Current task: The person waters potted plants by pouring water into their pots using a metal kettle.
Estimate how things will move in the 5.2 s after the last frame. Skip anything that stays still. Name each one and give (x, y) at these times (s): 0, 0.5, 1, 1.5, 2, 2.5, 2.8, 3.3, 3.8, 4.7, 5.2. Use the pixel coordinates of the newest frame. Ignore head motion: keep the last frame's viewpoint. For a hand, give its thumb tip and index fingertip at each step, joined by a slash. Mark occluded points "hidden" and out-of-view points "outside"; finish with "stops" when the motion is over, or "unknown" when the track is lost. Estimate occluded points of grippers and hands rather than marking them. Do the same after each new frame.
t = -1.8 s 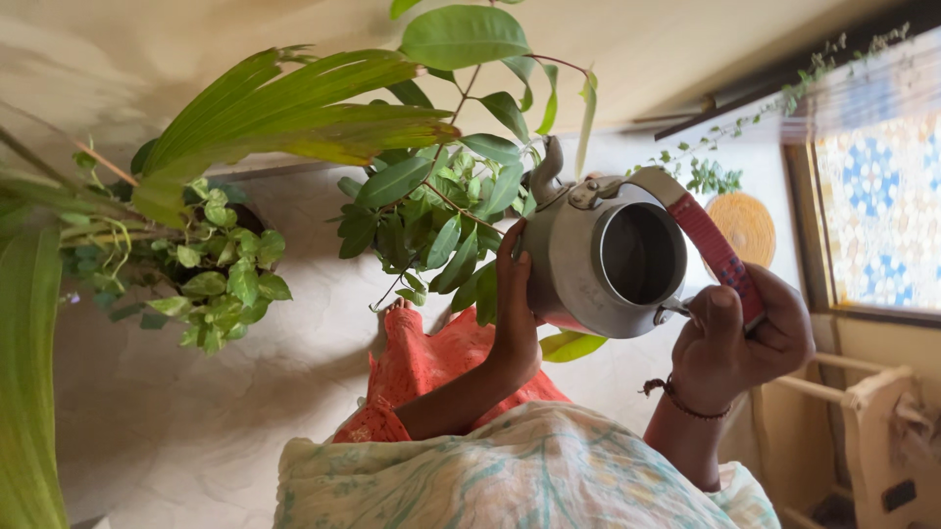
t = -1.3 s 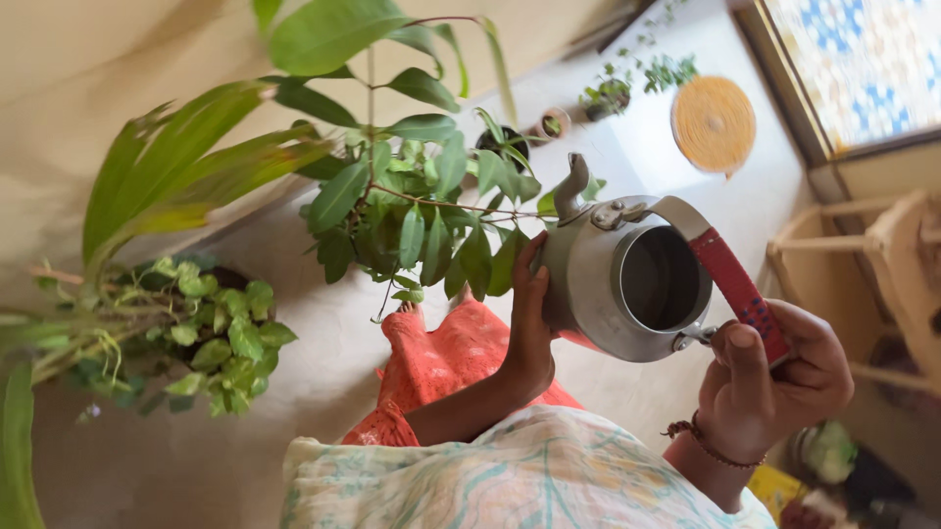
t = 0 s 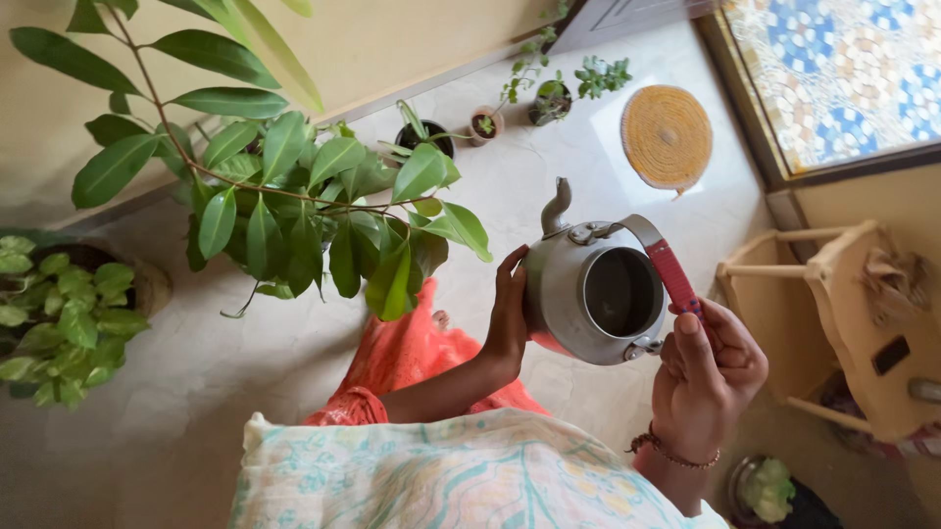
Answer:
metal kettle with red handle: (591, 288) (598, 256) (590, 231) (601, 206) (602, 193) (656, 171) (673, 161) (639, 166) (621, 163) (613, 149) (609, 141)
left hand: (516, 269)/(526, 249) (524, 251)/(538, 247) (518, 232)/(531, 227) (529, 207)/(538, 202) (527, 194)/(537, 188) (582, 173)/(592, 171) (598, 167)/(609, 165) (571, 166)/(578, 164) (562, 164)/(564, 159) (558, 148)/(560, 141) (554, 143)/(556, 137)
right hand: (689, 316)/(683, 302) (688, 277)/(683, 265) (668, 242)/(662, 232) (680, 217)/(675, 212) (686, 205)/(678, 201) (738, 175)/(732, 166) (755, 161)/(749, 152) (697, 175)/(694, 181) (671, 169)/(670, 180) (660, 151)/(659, 163) (655, 136)/(653, 148)

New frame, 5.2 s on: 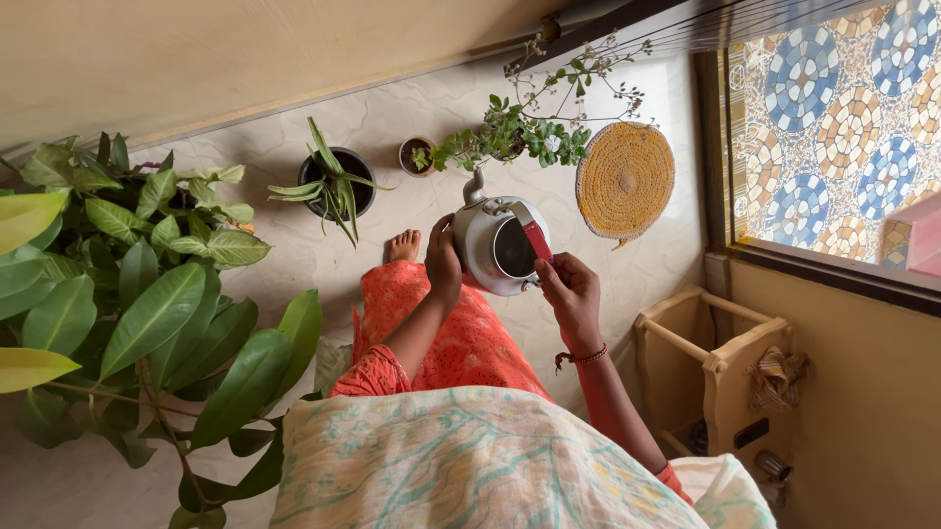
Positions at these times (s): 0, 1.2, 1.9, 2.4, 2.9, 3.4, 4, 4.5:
metal kettle with red handle: (500, 244) (499, 239) (504, 238) (513, 247) (578, 271) (616, 252) (622, 244) (630, 248)
left hand: (445, 229)/(453, 216) (446, 224)/(454, 211) (449, 223)/(458, 209) (458, 226)/(465, 214) (522, 243)/(530, 232) (557, 232)/(565, 219) (558, 225)/(565, 212) (568, 226)/(575, 214)
right hand: (540, 262)/(539, 270) (538, 257)/(537, 266) (540, 256)/(539, 267) (555, 275)/(553, 285) (627, 296)/(623, 306) (671, 272)/(667, 280) (678, 263)/(673, 272) (684, 272)/(680, 281)

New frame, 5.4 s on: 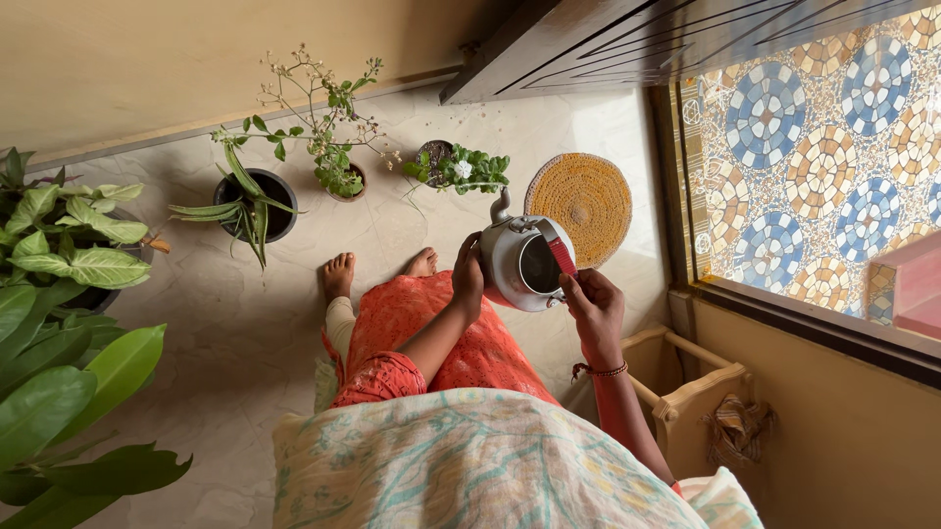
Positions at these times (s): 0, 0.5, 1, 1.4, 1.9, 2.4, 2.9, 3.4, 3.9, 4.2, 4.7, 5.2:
metal kettle with red handle: (526, 262) (532, 259) (531, 255) (535, 255) (525, 270) (517, 302) (497, 344) (414, 379) (258, 396) (136, 414) (19, 403) (129, 356)
left hand: (474, 245)/(482, 233) (482, 242)/(490, 230) (479, 240)/(487, 227) (483, 235)/(491, 224) (473, 249)/(483, 235) (459, 269)/(477, 258) (439, 307)/(466, 297) (372, 341)/(396, 336) (211, 361)/(245, 361) (88, 400)/(128, 358) outside/(31, 339) (150, 383)/(136, 318)
right hand: (565, 276)/(563, 283) (573, 274)/(571, 281) (571, 268)/(570, 276) (578, 272)/(576, 278) (567, 292)/(567, 299) (566, 334)/(563, 340) (548, 382)/(545, 379) (457, 414)/(456, 411) (277, 442)/(284, 435) (143, 466)/(155, 456) outside/(7, 454) (60, 416)/(87, 402)

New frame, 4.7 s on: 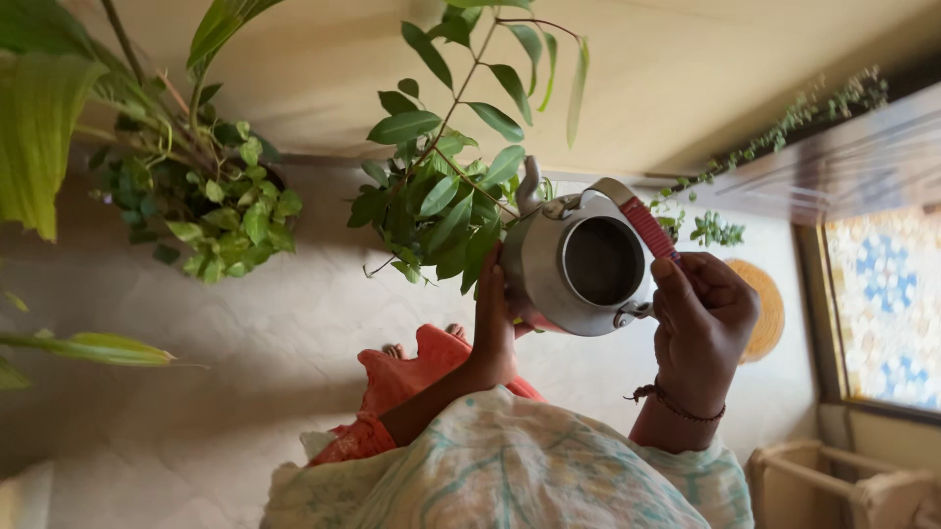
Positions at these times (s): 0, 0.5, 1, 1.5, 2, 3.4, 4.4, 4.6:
metal kettle with red handle: (576, 264) (620, 259) (622, 269) (622, 276) (626, 270) (574, 245) (556, 239) (557, 240)
left hand: (492, 271)/(497, 248) (549, 301)/(538, 257) (546, 302)/(548, 262) (549, 302)/(549, 263) (554, 297)/(550, 260) (512, 285)/(508, 245) (501, 280)/(495, 243) (502, 277)/(497, 243)
right hand: (663, 263)/(664, 267) (704, 252)/(706, 251) (705, 270)/(706, 271) (700, 282)/(701, 281) (703, 275)/(705, 276) (636, 239)/(639, 238) (612, 229)/(615, 229) (611, 229)/(614, 228)

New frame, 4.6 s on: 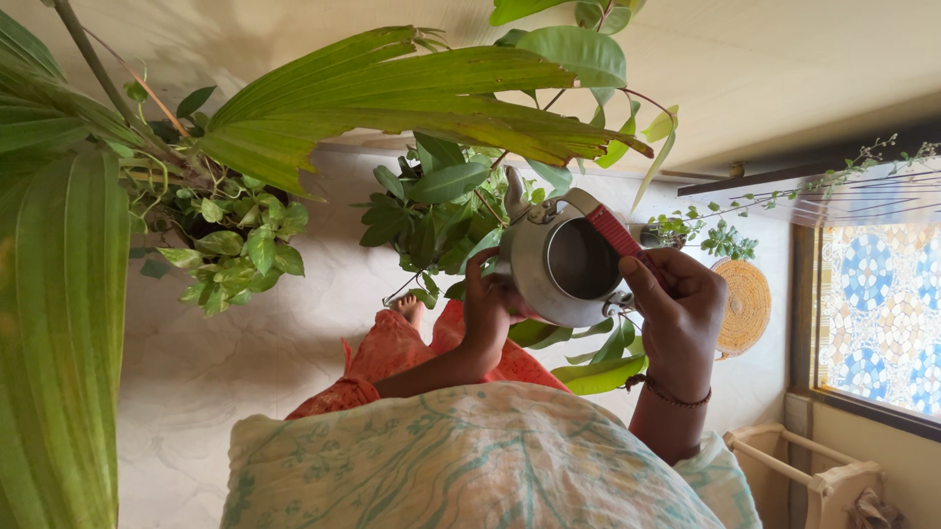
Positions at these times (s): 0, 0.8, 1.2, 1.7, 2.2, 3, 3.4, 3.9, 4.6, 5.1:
metal kettle with red handle: (566, 260) (548, 258) (518, 264) (478, 286) (453, 297) (494, 290) (551, 277) (554, 263) stops
left hand: (502, 289)/(498, 252) (487, 289)/(483, 251) (460, 289)/(461, 257) (425, 285)/(430, 272) (405, 284)/(414, 275) (438, 279)/(446, 270) (490, 270)/(498, 259) (491, 261)/(499, 250) stops
right hand: (630, 264)/(632, 260) (607, 272)/(609, 270) (562, 271)/(561, 272) (510, 297)/(509, 309) (477, 309)/(475, 330) (527, 303)/(520, 322) (602, 284)/(596, 291) (605, 262)/(602, 268) (611, 264)/(608, 268) (614, 266)/(610, 268)

